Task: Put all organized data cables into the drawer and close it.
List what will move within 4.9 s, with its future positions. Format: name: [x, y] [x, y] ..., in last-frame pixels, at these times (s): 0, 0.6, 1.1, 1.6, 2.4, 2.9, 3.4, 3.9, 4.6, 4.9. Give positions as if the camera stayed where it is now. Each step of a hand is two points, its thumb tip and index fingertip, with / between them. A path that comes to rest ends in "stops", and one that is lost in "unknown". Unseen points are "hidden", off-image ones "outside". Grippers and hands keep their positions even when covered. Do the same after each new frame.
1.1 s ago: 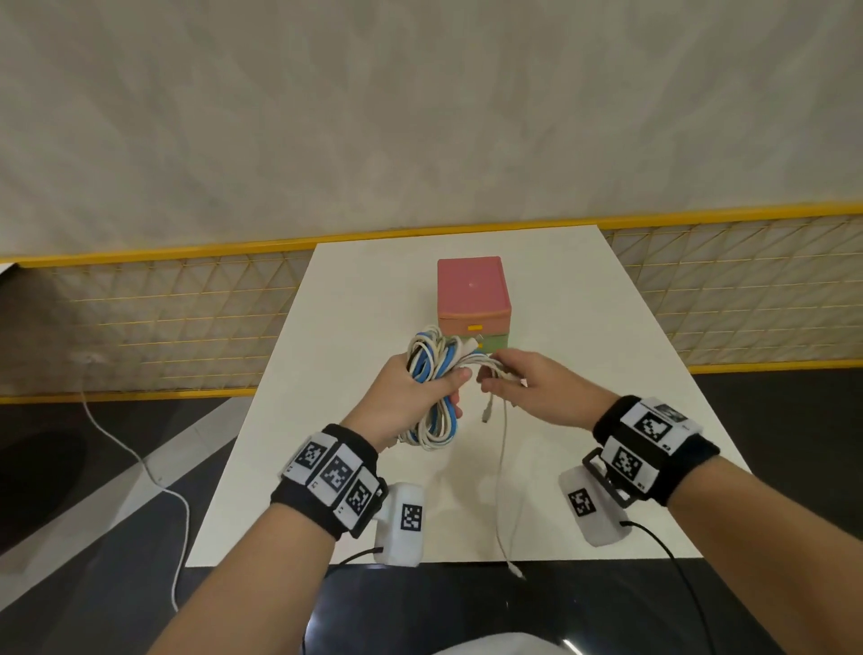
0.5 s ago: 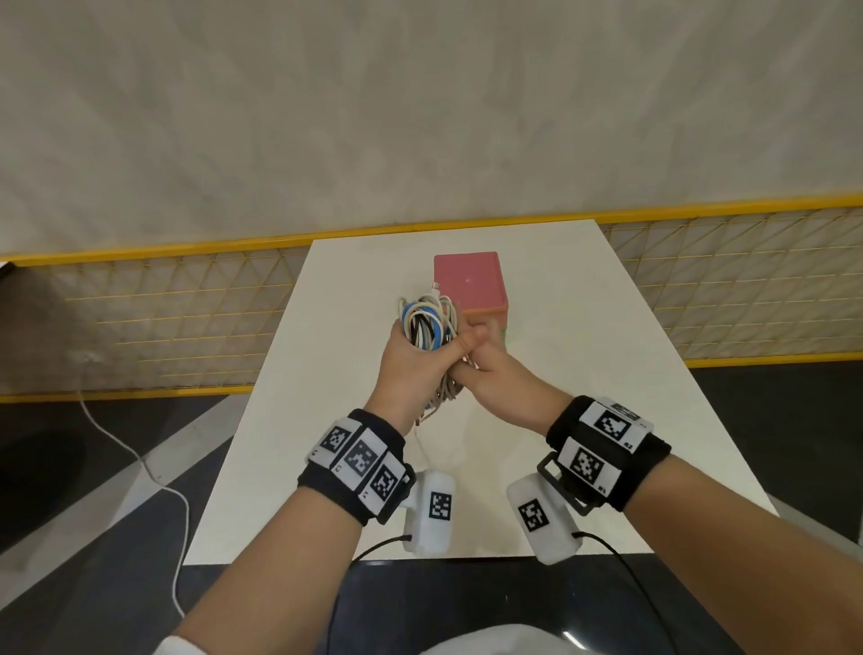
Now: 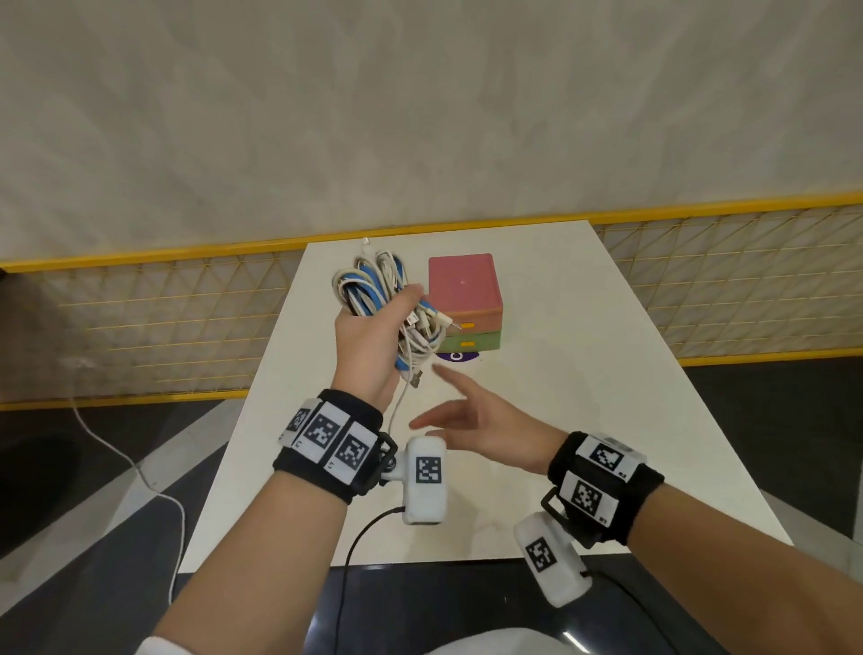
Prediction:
bundle of white and blue data cables: [384, 308] [375, 361] [423, 374] [434, 372] [415, 338] [449, 329] [426, 334] [482, 351] [469, 344] [469, 349]
green drawer with yellow handle: [471, 342] [471, 342] [471, 342] [471, 342] [471, 342] [482, 343] [472, 354] [477, 367] [471, 360] [471, 360]
left hand: [418, 293]/[408, 293] [409, 359]/[397, 354] [449, 388]/[442, 374] [466, 376]/[445, 351] [429, 353]/[416, 315] [454, 347]/[448, 292] [442, 345]/[421, 310] [478, 363]/[469, 347] [472, 358]/[449, 341] [480, 368]/[450, 343]
right hand: [428, 439]/[432, 364] [478, 374]/[474, 382] [472, 369]/[460, 347] [490, 363]/[457, 356] [511, 354]/[505, 334] [477, 344]/[500, 337] [481, 370]/[495, 358] [502, 367]/[504, 330] [492, 377]/[477, 336] [483, 374]/[475, 333]

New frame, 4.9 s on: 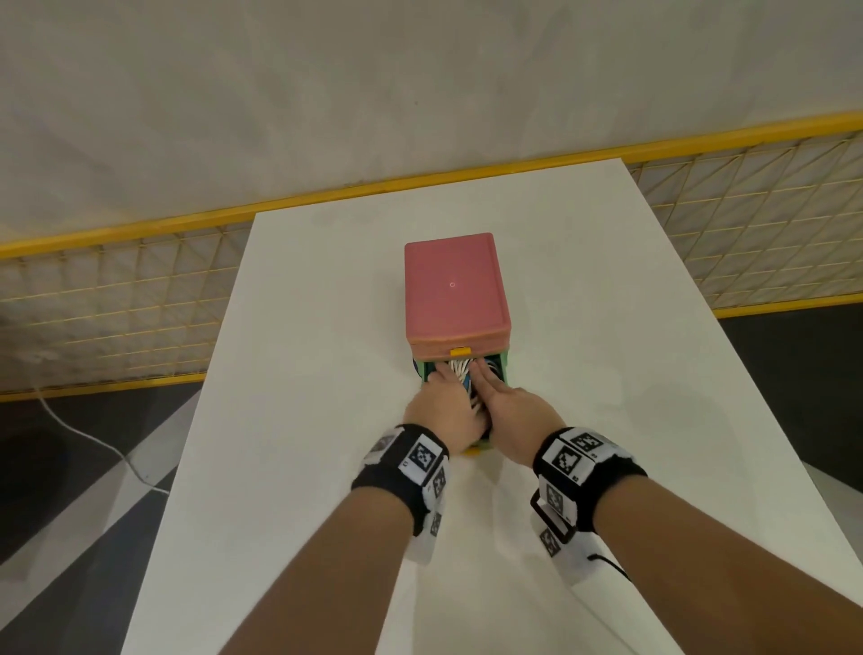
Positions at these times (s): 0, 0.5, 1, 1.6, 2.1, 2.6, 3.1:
green drawer with yellow handle: [468, 397] [468, 397] [468, 397] [468, 397] [468, 397] [461, 387] [462, 375]
left hand: [482, 407]/[440, 367] [481, 403]/[439, 359] [475, 401]/[446, 357] [461, 435]/[464, 401] [471, 452]/[464, 414] [436, 429]/[450, 393] [440, 396]/[456, 374]
right hand: [485, 417]/[473, 357] [492, 417]/[476, 363] [507, 433]/[488, 384] [499, 421]/[491, 384] [483, 455]/[482, 405] [486, 418]/[481, 401] [495, 397]/[481, 365]

